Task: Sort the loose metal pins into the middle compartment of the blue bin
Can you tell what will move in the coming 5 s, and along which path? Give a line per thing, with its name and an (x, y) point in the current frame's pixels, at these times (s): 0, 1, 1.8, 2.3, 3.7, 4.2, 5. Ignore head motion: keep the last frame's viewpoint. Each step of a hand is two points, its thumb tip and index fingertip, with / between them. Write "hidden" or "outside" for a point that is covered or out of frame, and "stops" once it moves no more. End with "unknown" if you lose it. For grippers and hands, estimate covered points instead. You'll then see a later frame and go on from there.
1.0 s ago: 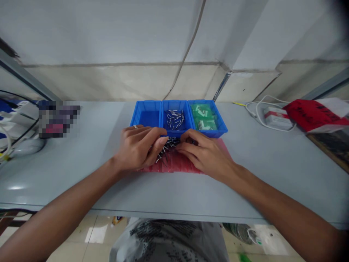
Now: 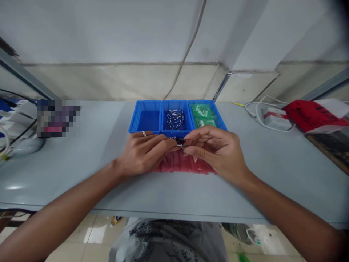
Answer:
left hand: (173, 149)/(173, 145) (173, 148)/(171, 144) (172, 148)/(164, 149) (167, 140)/(157, 150) (171, 144)/(170, 142) (172, 146)/(169, 141) (172, 148)/(167, 149)
right hand: (184, 150)/(186, 141) (189, 146)/(191, 140) (190, 140)/(192, 136) (185, 153)/(171, 152) (190, 143)/(190, 137) (192, 141)/(192, 138) (190, 144)/(191, 140)

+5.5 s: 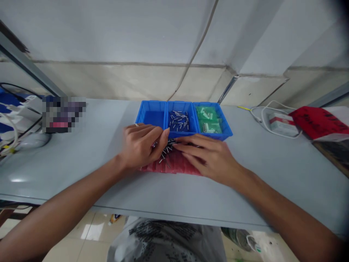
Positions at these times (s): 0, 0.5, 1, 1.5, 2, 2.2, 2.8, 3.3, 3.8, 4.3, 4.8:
left hand: (167, 133)/(154, 146) (168, 135)/(154, 147) (174, 142)/(166, 146) (175, 145)/(176, 140) (178, 146)/(174, 143) (178, 149)/(175, 144) (166, 135)/(152, 149) (169, 136)/(154, 149) (170, 137)/(154, 150) (170, 137)/(155, 150) (180, 148)/(178, 139)
right hand: (186, 152)/(173, 148) (182, 152)/(173, 150) (189, 143)/(185, 141) (192, 142)/(192, 137) (192, 146)/(193, 138) (193, 146)/(194, 139) (191, 145)/(180, 137) (191, 149)/(175, 144) (189, 147)/(180, 142) (189, 148)/(180, 144) (196, 139)/(192, 135)

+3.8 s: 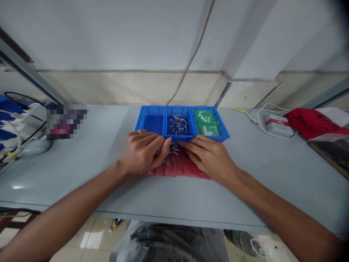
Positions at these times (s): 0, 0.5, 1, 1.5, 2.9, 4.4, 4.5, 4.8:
small metal pin: hidden hidden (188, 142) (182, 144) (181, 147) hidden hidden hidden
left hand: (169, 141)/(154, 154) (169, 141)/(155, 154) (179, 152)/(177, 143) (175, 146)/(173, 145) (177, 151)/(173, 147) (170, 145)/(162, 152) (170, 145)/(161, 152) (170, 142)/(170, 141)
right hand: (188, 150)/(179, 145) (188, 151)/(179, 147) (194, 143)/(190, 139) (189, 149)/(189, 144) (192, 148)/(193, 143) (189, 152)/(181, 150) stops

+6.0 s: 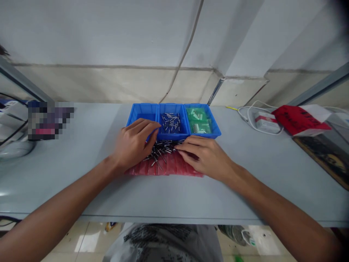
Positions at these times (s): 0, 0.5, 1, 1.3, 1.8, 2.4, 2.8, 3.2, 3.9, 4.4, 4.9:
small metal pin: hidden (187, 138) (178, 153) (175, 150) (175, 144) (175, 145) (176, 148) (172, 140) hidden hidden hidden
left hand: (157, 133)/(162, 127) (169, 152)/(174, 146) (172, 157)/(177, 152) (169, 149)/(171, 150) (168, 147)/(167, 146) (168, 149)/(166, 149) (170, 152)/(167, 150) (163, 142)/(162, 142) (162, 141)/(162, 141) (160, 138)/(160, 139) (157, 136)/(157, 137)
right hand: (182, 151)/(174, 149) (191, 136)/(190, 121) (176, 161)/(177, 131) (179, 158)/(178, 136) (186, 147)/(187, 141) (185, 147)/(188, 142) (184, 149)/(185, 144) (185, 142)/(184, 137) (167, 170)/(158, 156) (165, 174)/(152, 167) (164, 174)/(149, 167)

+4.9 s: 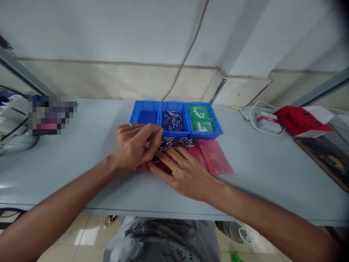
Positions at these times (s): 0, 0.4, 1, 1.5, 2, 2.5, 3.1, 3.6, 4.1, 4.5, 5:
small metal pin: hidden hidden hidden (167, 148) (175, 143) (172, 136) (172, 138) (173, 138) (172, 139) hidden hidden
pile of loose metal pins: (170, 144) (159, 148) (153, 144) (159, 145) (169, 145) stops
left hand: (159, 133)/(159, 134) (153, 125)/(153, 126) (148, 122)/(149, 124) (153, 127)/(153, 129) (169, 148)/(174, 137) (161, 136)/(165, 135) (164, 138)/(163, 137) (166, 138)/(163, 139) (168, 141)/(164, 141) (161, 130)/(163, 126) (161, 134)/(167, 129)
right hand: (164, 171)/(150, 164) (158, 163)/(151, 158) (156, 146)/(152, 146) (170, 149)/(164, 147) (178, 144)/(172, 140) (180, 143)/(181, 137) (181, 142)/(184, 136) (181, 142)/(184, 136) (182, 142)/(184, 137) (189, 129)/(182, 118) (177, 149)/(169, 146)

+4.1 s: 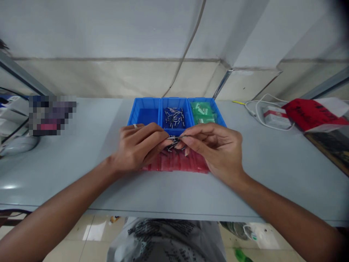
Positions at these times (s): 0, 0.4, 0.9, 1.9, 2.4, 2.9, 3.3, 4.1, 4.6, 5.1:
left hand: (169, 139)/(166, 139) (162, 128)/(164, 124) (162, 132)/(168, 126) (171, 140)/(173, 135) (170, 138)/(169, 137) (171, 141)/(168, 137) (169, 139)/(167, 140) (166, 138)/(163, 144) (168, 140)/(158, 148) (163, 131)/(153, 143)
right hand: (184, 140)/(186, 134) (192, 125)/(184, 114) (179, 148)/(172, 145) (181, 143)/(176, 144) (184, 139)/(183, 134) (188, 136)/(188, 130) (186, 139)/(185, 134) (184, 142)/(184, 136) (188, 137)/(187, 132) (186, 148)/(176, 146)

